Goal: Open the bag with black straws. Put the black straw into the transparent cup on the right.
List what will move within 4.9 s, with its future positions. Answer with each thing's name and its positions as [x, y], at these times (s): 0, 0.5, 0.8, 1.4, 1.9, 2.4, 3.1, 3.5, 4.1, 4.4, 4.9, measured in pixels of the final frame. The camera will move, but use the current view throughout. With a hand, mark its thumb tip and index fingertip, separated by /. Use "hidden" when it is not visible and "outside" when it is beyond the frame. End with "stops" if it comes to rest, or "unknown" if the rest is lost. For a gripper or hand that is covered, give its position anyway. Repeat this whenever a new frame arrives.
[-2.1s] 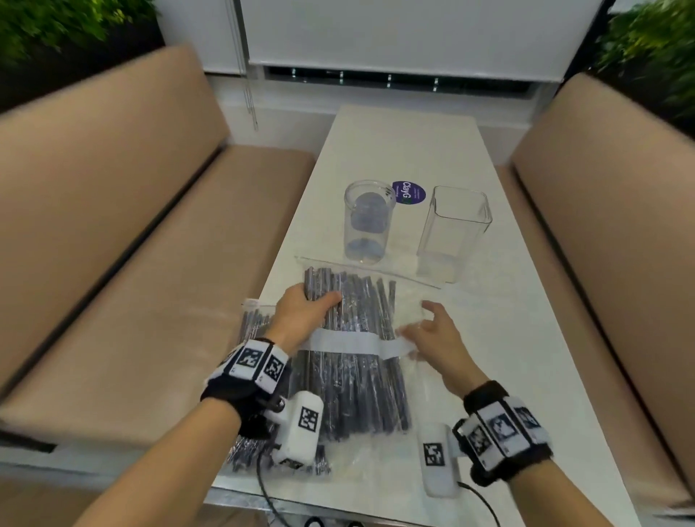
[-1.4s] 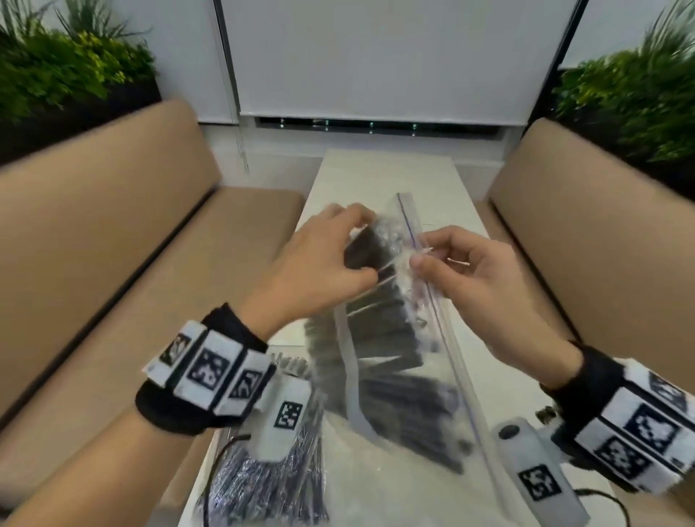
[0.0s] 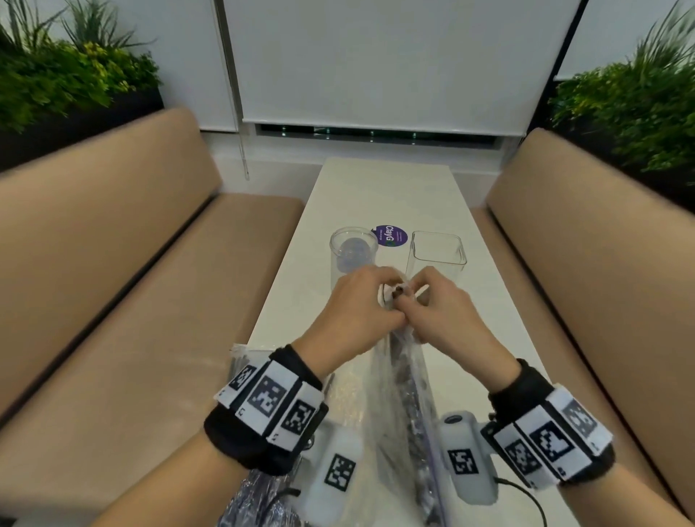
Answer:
clear zip bag of thick black straws: [400, 402] [397, 362] [401, 340] [416, 324] [401, 355] [433, 336] [413, 299] [415, 305] [403, 341] [389, 344] [397, 325]
left hand: [396, 309]/[414, 286] [359, 346]/[366, 271] [343, 348]/[373, 277] [321, 296]/[374, 280] [362, 382]/[381, 300] [424, 363]/[405, 319] [403, 335]/[382, 280] [395, 328]/[387, 282] [405, 343]/[385, 312] [402, 321]/[370, 295] [396, 310]/[375, 278]
right hand: [398, 297]/[405, 297] [436, 334]/[421, 323] [476, 312]/[464, 322] [505, 322]/[483, 313] [448, 331]/[441, 348] [442, 307]/[419, 311] [423, 295]/[424, 312] [446, 264]/[429, 266] [433, 305]/[432, 293] [402, 310]/[436, 260] [433, 245]/[432, 233]

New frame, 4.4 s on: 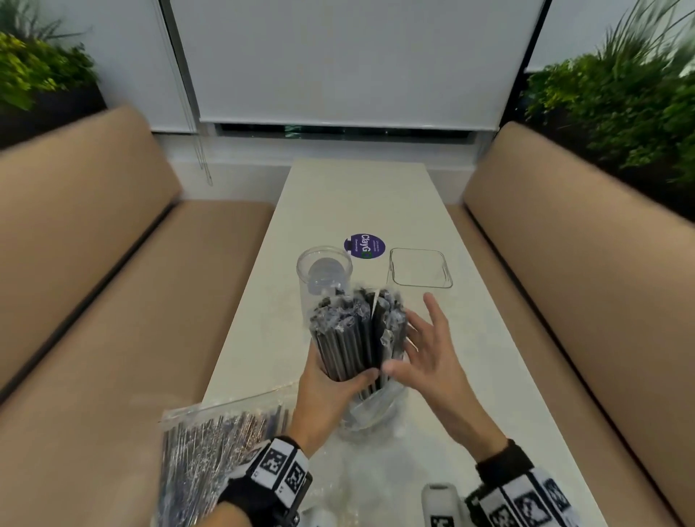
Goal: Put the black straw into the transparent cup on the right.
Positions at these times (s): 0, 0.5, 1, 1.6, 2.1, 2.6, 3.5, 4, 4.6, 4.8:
clear zip bag of thick black straws: [369, 397] [377, 373] [384, 347] [374, 348] [374, 349] [367, 368] [371, 354] stops
bunch of wrapped black straws: hidden [417, 305] [482, 190] [429, 267] [424, 268] [424, 268] hidden hidden hidden hidden
bunch of wrapped black straws: hidden hidden hidden hidden hidden [380, 318] [427, 263] [458, 194] [424, 268] [424, 268]
left hand: [383, 370]/[345, 333] [376, 354]/[349, 314] [378, 330]/[359, 294] [369, 347]/[352, 316] [368, 341]/[356, 311] [370, 351]/[360, 317] [371, 346]/[355, 319] [364, 353]/[351, 322] stops
right hand: [381, 366]/[418, 294] [414, 278]/[412, 263] [488, 139]/[498, 133] [429, 237]/[436, 236] [485, 225]/[481, 221] [359, 308]/[365, 284] [419, 229]/[416, 243] [462, 152]/[469, 146] [448, 224]/[459, 201] [401, 233]/[437, 203]

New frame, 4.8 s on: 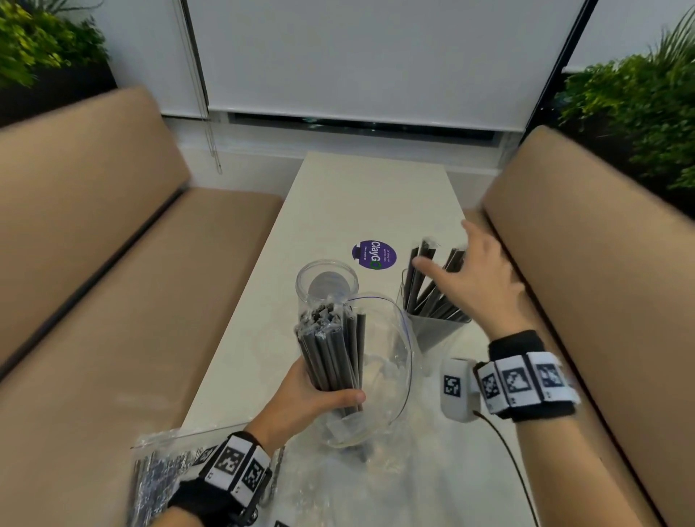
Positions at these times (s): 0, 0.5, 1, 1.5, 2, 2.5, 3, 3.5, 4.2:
clear zip bag of thick black straws: [369, 391] [371, 393] [369, 394] [363, 421] [373, 397] [374, 390] [374, 395] [373, 397] [376, 418]
bunch of wrapped black straws: hidden hidden hidden [351, 361] [416, 324] [471, 239] [441, 269] [430, 295] hidden
left hand: [361, 398]/[350, 359] [359, 401]/[351, 364] [363, 397]/[349, 360] [365, 405]/[362, 364] [368, 402]/[354, 355] [363, 399]/[350, 353] [362, 402]/[351, 356] [362, 401]/[350, 354] [366, 405]/[369, 379]
right hand: [416, 258]/[461, 223] [410, 259]/[413, 251] [427, 219]/[454, 225] [320, 369]/[338, 322] [397, 279]/[408, 278] [464, 197]/[472, 198] [432, 226]/[460, 181] [408, 245]/[402, 231] [311, 376]/[332, 365]

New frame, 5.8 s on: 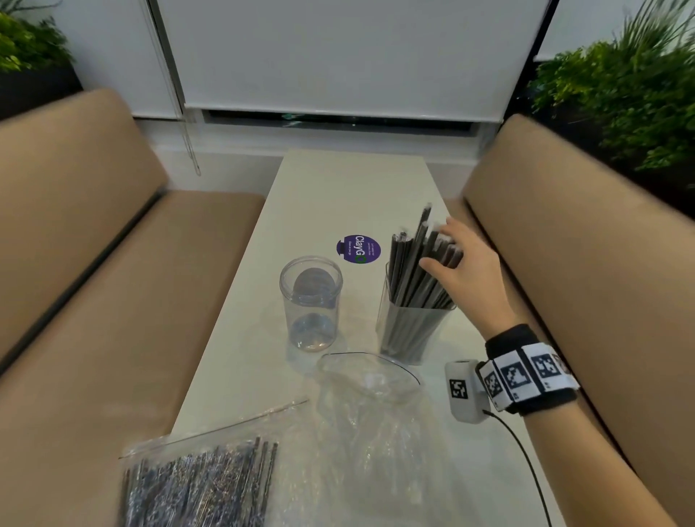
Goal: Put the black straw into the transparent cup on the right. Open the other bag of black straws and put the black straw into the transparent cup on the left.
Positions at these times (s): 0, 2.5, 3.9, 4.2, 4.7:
clear zip bag of thin black straws: [206, 478] [206, 478] [208, 444] [219, 472] [197, 469]

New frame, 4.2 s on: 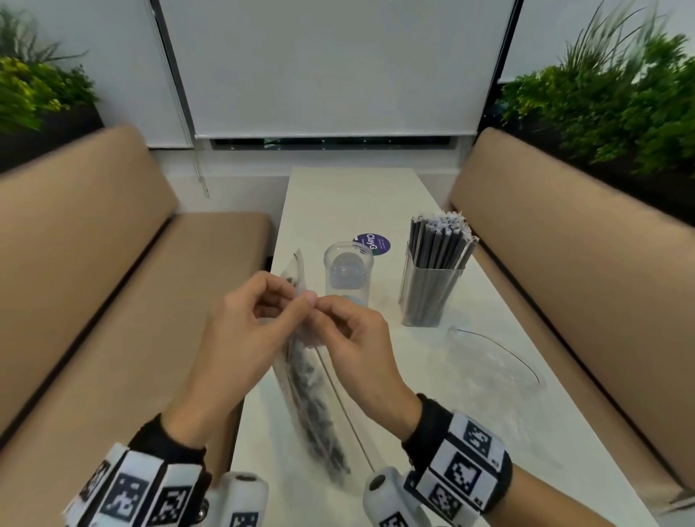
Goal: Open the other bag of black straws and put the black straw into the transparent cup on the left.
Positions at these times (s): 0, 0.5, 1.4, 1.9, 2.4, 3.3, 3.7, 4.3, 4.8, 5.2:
clear zip bag of thin black straws: [313, 386] [297, 385] [297, 366] [299, 358] [306, 353] [325, 370] [330, 382] [353, 375] [348, 403] [341, 417]
left hand: [313, 294]/[302, 298] [303, 297]/[310, 305] [217, 327]/[261, 315] [199, 373]/[256, 310] [257, 337]/[255, 305] [282, 402]/[294, 332] [303, 445]/[304, 347] [309, 431]/[308, 353] [323, 395]/[304, 341] [310, 462]/[324, 352]
right hand: [313, 310]/[296, 309] [304, 285]/[306, 318] [354, 322]/[346, 310] [373, 321]/[370, 323] [359, 325]/[348, 329] [385, 342]/[377, 329] [366, 353]/[347, 340] [369, 326]/[358, 344] [368, 348]/[354, 366] [340, 376]/[331, 381]

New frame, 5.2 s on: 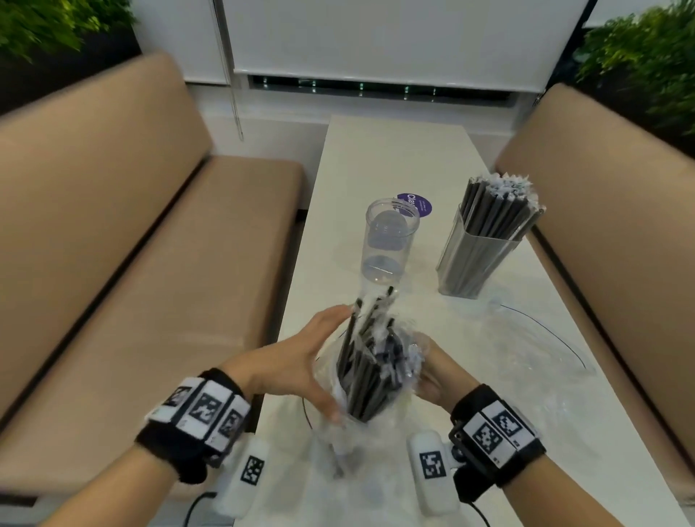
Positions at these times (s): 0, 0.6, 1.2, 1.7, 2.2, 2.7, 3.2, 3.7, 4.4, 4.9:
clear zip bag of thin black straws: [371, 375] [349, 295] [358, 275] [360, 274] [366, 287] [364, 286] [373, 296] [363, 298] [354, 293] [358, 293]
bunch of thin wrapped black straws: hidden hidden [394, 227] [394, 223] [411, 216] [391, 238] [412, 255] [418, 245] [422, 160] [400, 218]
left hand: [345, 414]/[367, 311] [365, 315]/[353, 289] [366, 287]/[357, 253] [367, 287]/[364, 251] [357, 307]/[353, 264] [362, 292]/[339, 243] [369, 306]/[347, 247] [371, 281]/[354, 255] [360, 278]/[347, 253] [362, 280]/[351, 253]
right hand: [378, 336]/[369, 340] [358, 283]/[377, 231] [380, 224]/[389, 234] [370, 226]/[376, 208] [396, 198]/[392, 200] [373, 237]/[367, 231] [397, 241]/[393, 239] [409, 219]/[399, 218] [419, 122]/[412, 127] [394, 189]/[410, 191]

